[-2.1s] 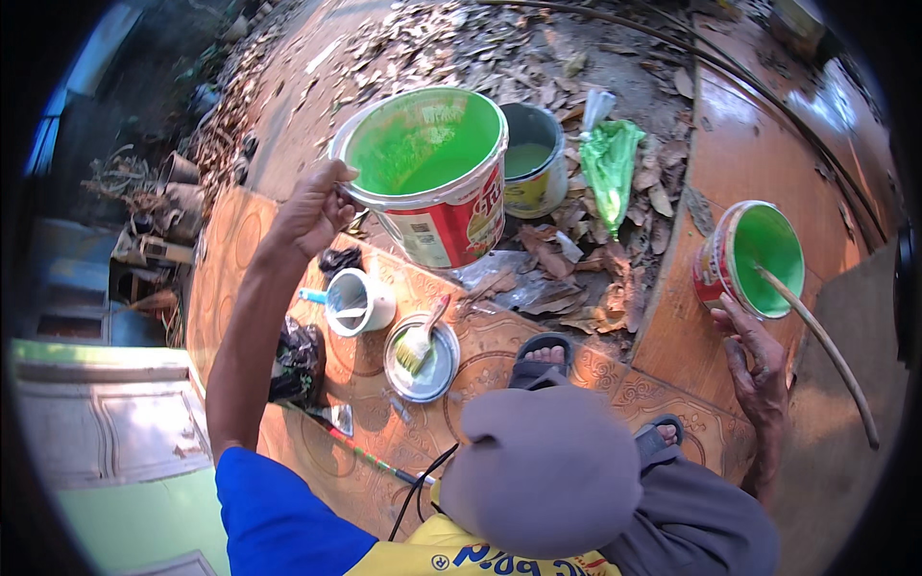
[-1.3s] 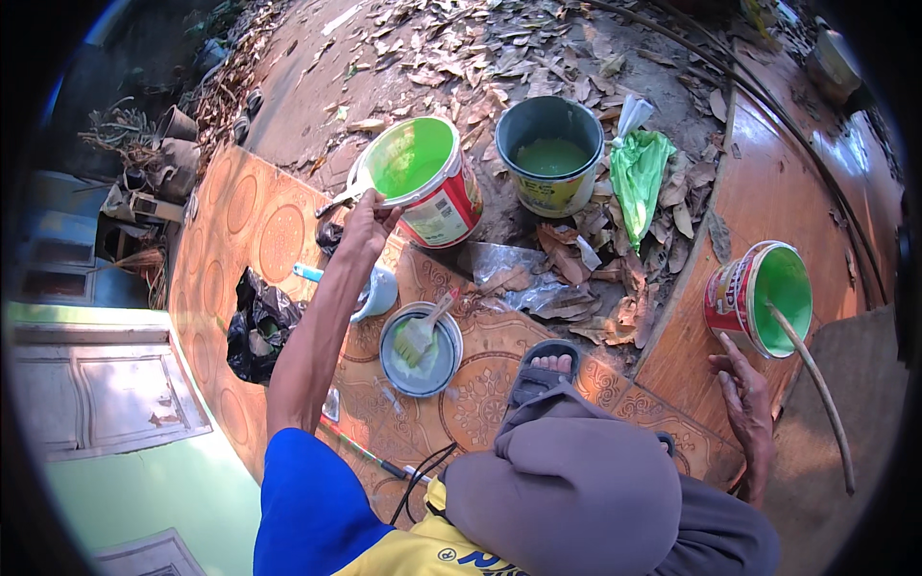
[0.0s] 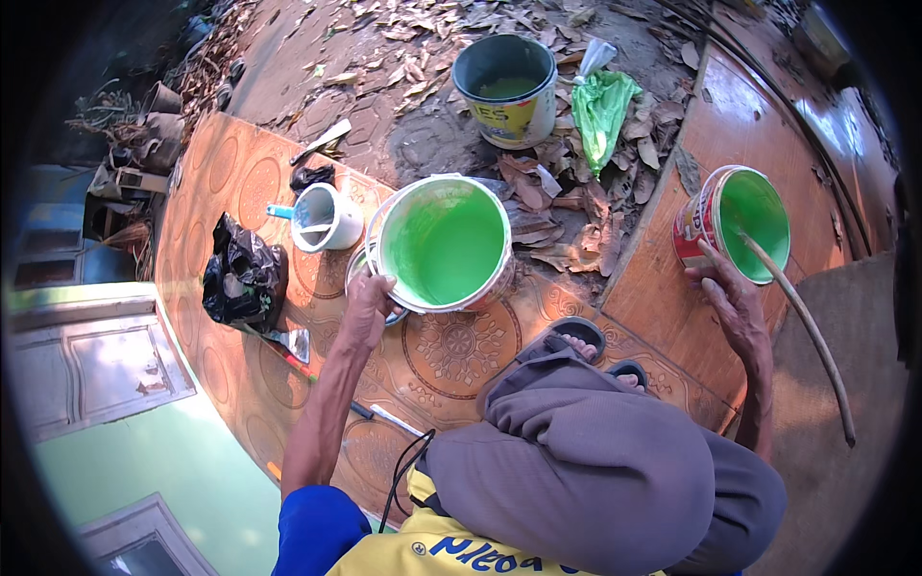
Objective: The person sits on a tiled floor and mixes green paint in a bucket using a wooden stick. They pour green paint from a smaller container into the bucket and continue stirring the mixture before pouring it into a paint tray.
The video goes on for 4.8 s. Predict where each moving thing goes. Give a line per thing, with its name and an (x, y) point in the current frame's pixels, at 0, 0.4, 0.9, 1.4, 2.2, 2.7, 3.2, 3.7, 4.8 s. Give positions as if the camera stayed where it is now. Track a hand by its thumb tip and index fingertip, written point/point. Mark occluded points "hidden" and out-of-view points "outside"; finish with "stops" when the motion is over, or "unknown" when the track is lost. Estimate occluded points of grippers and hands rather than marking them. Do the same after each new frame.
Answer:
red and white paint bucket with green residue: (444, 245) (433, 278) (403, 299) (427, 294) stops
red and white bucket of green paint: (735, 226) (735, 226) (735, 226) (735, 226) (744, 236) (729, 252) (735, 255) (734, 254) (718, 249)
long wooden stirring stick: (812, 325) (812, 325) (812, 325) (812, 325) (833, 351) (808, 397) (808, 392) (810, 389) (767, 404)
left hand: (392, 278)/(395, 259) (386, 308)/(383, 286) (346, 317)/(346, 300) (323, 274)/(311, 254) (717, 208)/(703, 197) (706, 218)/(697, 200) (722, 222)/(717, 203) (718, 217)/(713, 198) (695, 221)/(689, 195)
right hand: (706, 283)/(702, 242) (700, 303)/(699, 266) (690, 315)/(687, 281) (742, 325)/(744, 290) (817, 318)/(809, 288) (775, 338)/(778, 325) (781, 332)/(783, 325) (788, 329)/(780, 303) (760, 351)/(760, 324)

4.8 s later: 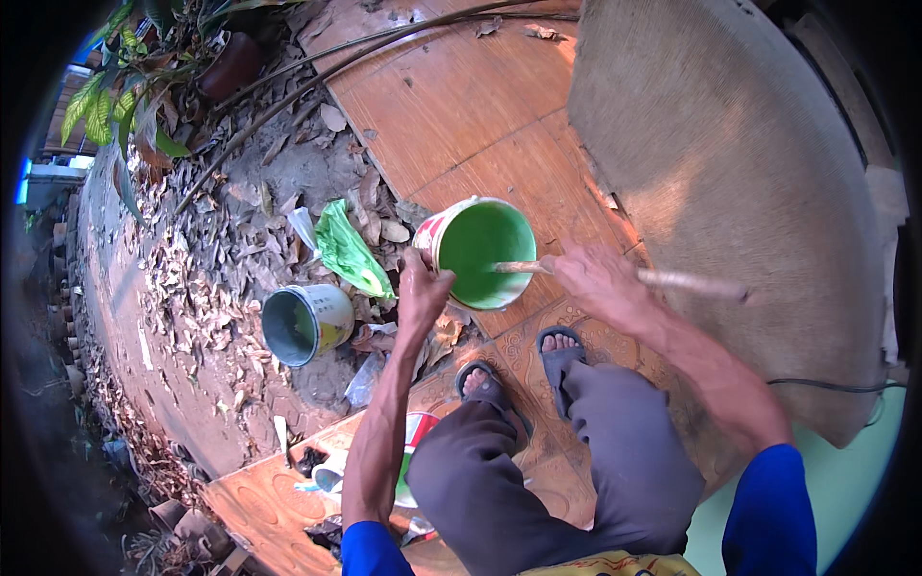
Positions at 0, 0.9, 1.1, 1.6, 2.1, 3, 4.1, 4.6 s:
red and white bucket of green paint: (478, 253) (644, 393) (688, 450) (725, 525) (732, 559) (746, 572) stops
long wooden stirring stick: (619, 274) outside outside hidden hidden hidden hidden hidden
left hand: (447, 269)/(427, 262) (565, 448)/(538, 424) (612, 497)/(585, 476) (676, 550)/(661, 532) (707, 566)/(705, 553) (739, 567)/(750, 545) stops
right hand: (568, 273)/(550, 257) (730, 539)/(744, 503) outside/(764, 553) unknown

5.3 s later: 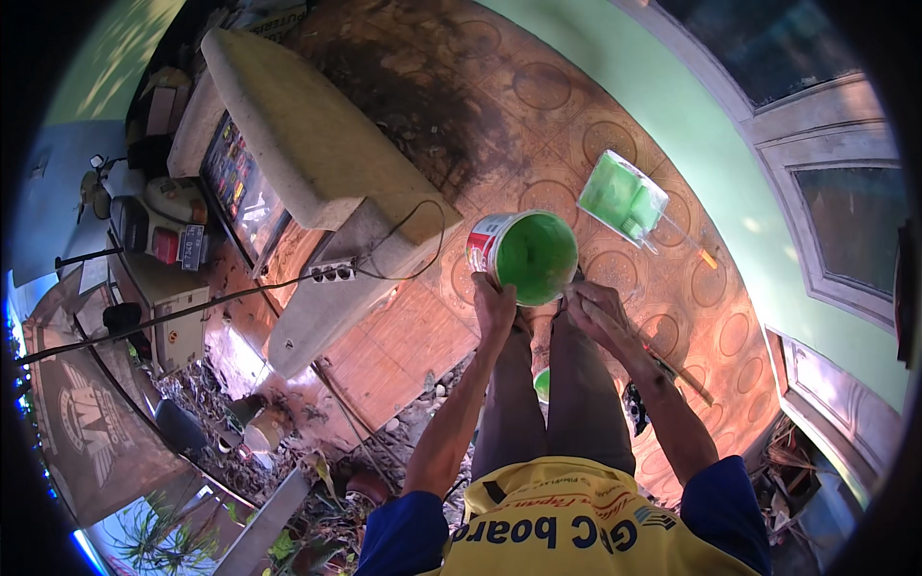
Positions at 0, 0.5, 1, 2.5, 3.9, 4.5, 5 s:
long wooden stirring stick: (612, 327) (611, 312) (612, 313) (607, 314) (606, 300) (586, 315) (598, 304)
right hand: (569, 293)/(570, 291) (570, 285)/(571, 278) (569, 288)/(571, 285) (566, 284)/(564, 284) (569, 270)/(566, 269) (552, 277)/(544, 253) (561, 269)/(556, 261)

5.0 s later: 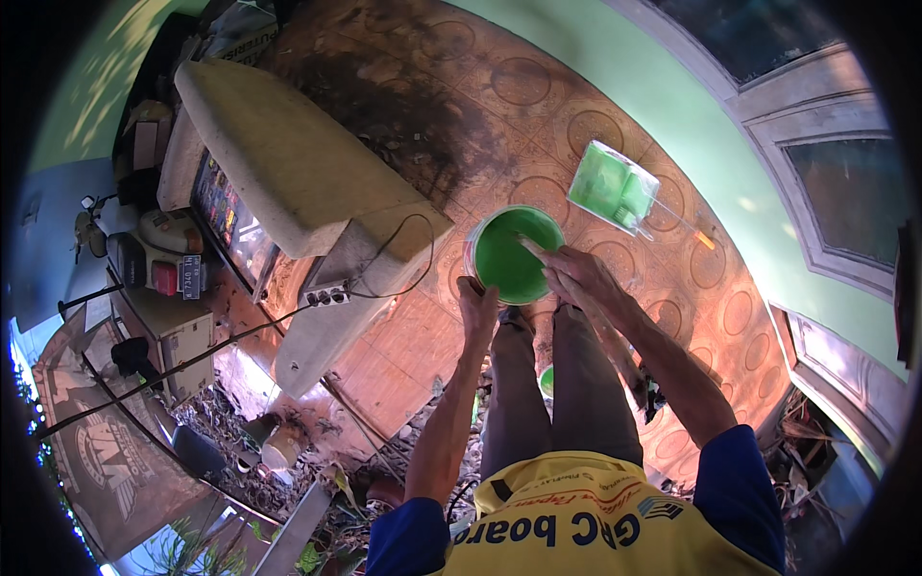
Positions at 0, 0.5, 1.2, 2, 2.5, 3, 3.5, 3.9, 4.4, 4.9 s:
long wooden stirring stick: (591, 310) (598, 314) (595, 307) (602, 321) (595, 297) (603, 303) (602, 293) (604, 292) (610, 293) (605, 318)
right hand: (551, 277)/(545, 270) (557, 273)/(553, 269) (554, 275)/(549, 268) (557, 285)/(551, 280) (556, 274)/(554, 273) (558, 280)/(556, 282) (560, 271)/(561, 273) (560, 271)/(563, 275) (555, 280)/(559, 285) (544, 293)/(540, 287)

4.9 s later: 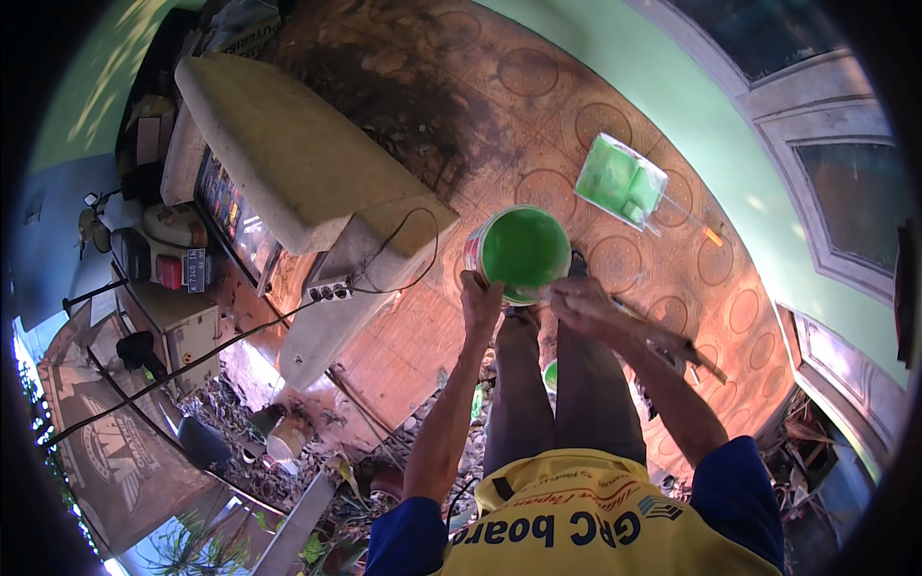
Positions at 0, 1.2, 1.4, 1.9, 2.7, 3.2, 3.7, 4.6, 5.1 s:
red and white bucket of green paint: (519, 255) (513, 268) (516, 270) (516, 262) (574, 215) (578, 208) stops
long wooden stirring stick: (609, 317) (607, 317) (597, 322) (610, 296) (642, 227) (643, 208) (648, 202) (651, 191) (654, 195)
left hand: (495, 280)/(481, 283) (499, 291)/(484, 289) (503, 291)/(487, 288) (504, 283)/(488, 280) (579, 224)/(569, 229) (593, 207)/(581, 213) (600, 202)/(586, 207) (605, 192)/(597, 195) (606, 194)/(598, 197)
right hand: (548, 291)/(544, 285) (560, 297)/(558, 294) (559, 295)/(558, 292) (571, 279)/(568, 279) (624, 209)/(619, 214) (623, 194)/(620, 202) (626, 190)/(624, 198) stops

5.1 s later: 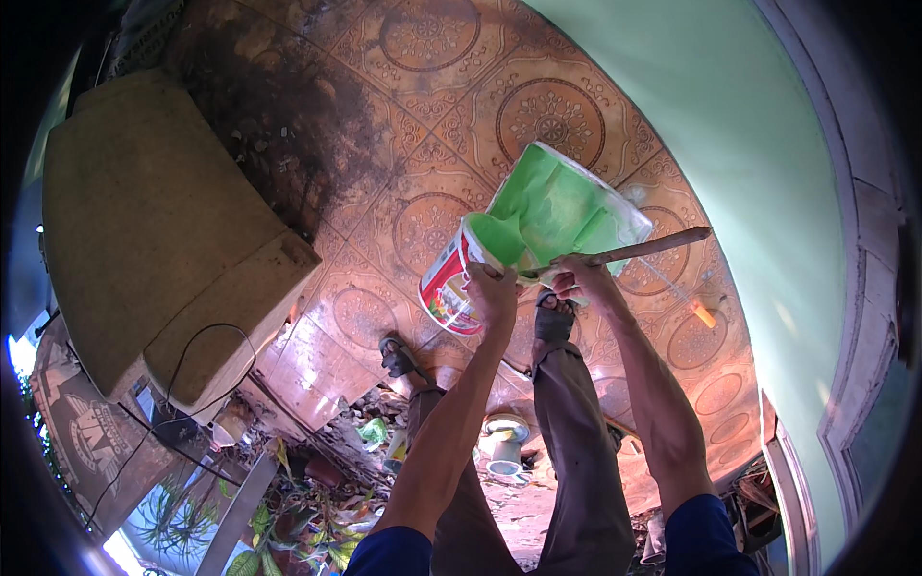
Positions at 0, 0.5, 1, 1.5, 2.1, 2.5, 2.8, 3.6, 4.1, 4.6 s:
red and white bucket of green paint: (471, 272) (472, 275) (478, 279) (476, 286) (437, 299) (407, 288) (398, 293) stops
long wooden stirring stick: (617, 255) (603, 279) (592, 312) (586, 332) (488, 382) (503, 312) (478, 342) (440, 377) stops
left hand: (511, 268)/(493, 273) (497, 282)/(478, 287) (471, 307)/(459, 309) (462, 312)/(452, 316) (429, 330)/(426, 327) (414, 317)/(413, 311) (396, 321)/(393, 318) (335, 402)/(330, 388) (575, 344)/(578, 327) (534, 315)/(535, 306)
right hand: (562, 258)/(554, 269) (555, 275)/(548, 281) (547, 300)/(544, 297) (536, 319)/(534, 306) (496, 360)/(477, 339) (613, 439)/(623, 425) (575, 508)/(584, 497) (673, 441)/(677, 424) (714, 481)/(710, 479) (704, 366)/(707, 352)

